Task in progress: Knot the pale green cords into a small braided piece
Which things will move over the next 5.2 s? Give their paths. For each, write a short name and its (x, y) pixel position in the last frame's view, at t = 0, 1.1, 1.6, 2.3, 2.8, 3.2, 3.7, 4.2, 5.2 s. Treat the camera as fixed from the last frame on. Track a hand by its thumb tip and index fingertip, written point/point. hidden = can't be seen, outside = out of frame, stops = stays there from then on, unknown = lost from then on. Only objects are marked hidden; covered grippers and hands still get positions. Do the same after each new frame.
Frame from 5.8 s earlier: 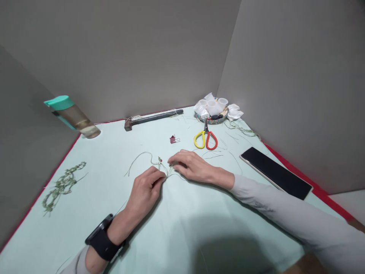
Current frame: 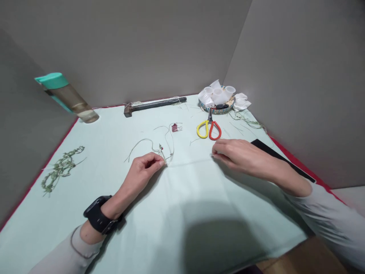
left hand: (165, 161)/(165, 157) (168, 166)/(167, 159) (167, 167)/(165, 159) (164, 183)/(167, 171) (160, 182)/(154, 161) (158, 207)/(165, 182) (145, 148)/(155, 147) (149, 150)/(154, 154) (155, 150)/(159, 151)

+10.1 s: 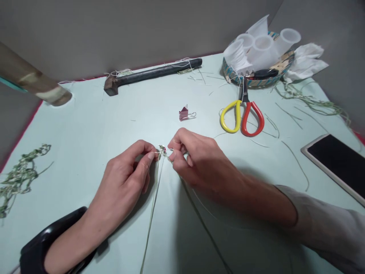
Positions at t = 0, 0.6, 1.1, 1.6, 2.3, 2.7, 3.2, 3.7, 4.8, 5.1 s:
left hand: (156, 152)/(156, 162) (152, 159)/(154, 164) (150, 161)/(153, 167) (146, 163)/(148, 172) (140, 165)/(146, 170) (138, 163)/(145, 169) (142, 164)/(148, 169) (148, 162)/(152, 166) (146, 173)/(151, 167) unknown
right hand: (177, 151)/(176, 156) (187, 159)/(181, 160) (191, 155)/(186, 157) (198, 158)/(185, 155) (197, 153)/(181, 154) (193, 150)/(184, 152) (184, 146)/(182, 155) (178, 157)/(179, 166) (180, 154)/(182, 162) (169, 156)/(172, 155)

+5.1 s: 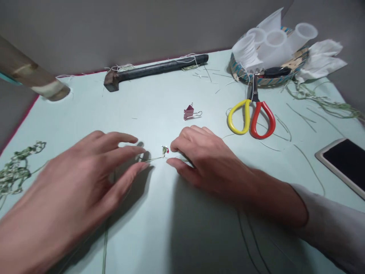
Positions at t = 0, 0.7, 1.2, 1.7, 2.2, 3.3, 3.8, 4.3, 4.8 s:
right hand: (173, 157)/(176, 157) (176, 152)/(175, 161) (175, 154)/(174, 163) (177, 154)/(173, 163) (173, 152)/(173, 161) (168, 151)/(169, 158) unknown

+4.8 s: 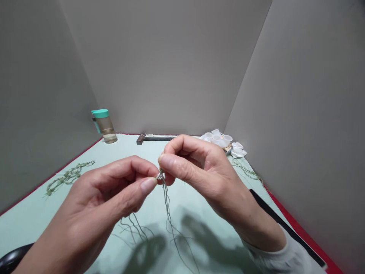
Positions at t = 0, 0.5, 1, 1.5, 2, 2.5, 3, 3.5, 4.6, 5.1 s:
pale green knotted cord piece: (161, 175) (161, 177) (157, 168) (158, 167) (158, 169) (162, 180) (161, 188) (154, 226) (175, 240) (170, 233)
left hand: (155, 174)/(152, 183) (163, 173)/(153, 186) (145, 174)/(144, 178) (149, 174)/(148, 170) (148, 165)/(149, 170) (155, 176)/(156, 184) (159, 192)/(151, 218) (158, 228)/(145, 250) (176, 233)/(163, 254) (169, 226)/(165, 247)
right hand: (149, 167)/(169, 172) (147, 167)/(168, 171) (147, 195)/(163, 179) (157, 190)/(164, 177) (157, 184)/(164, 162) (152, 173)/(168, 178) (163, 190)/(167, 200) (157, 256)/(146, 243) (200, 219)/(195, 221) (171, 229)/(177, 239)

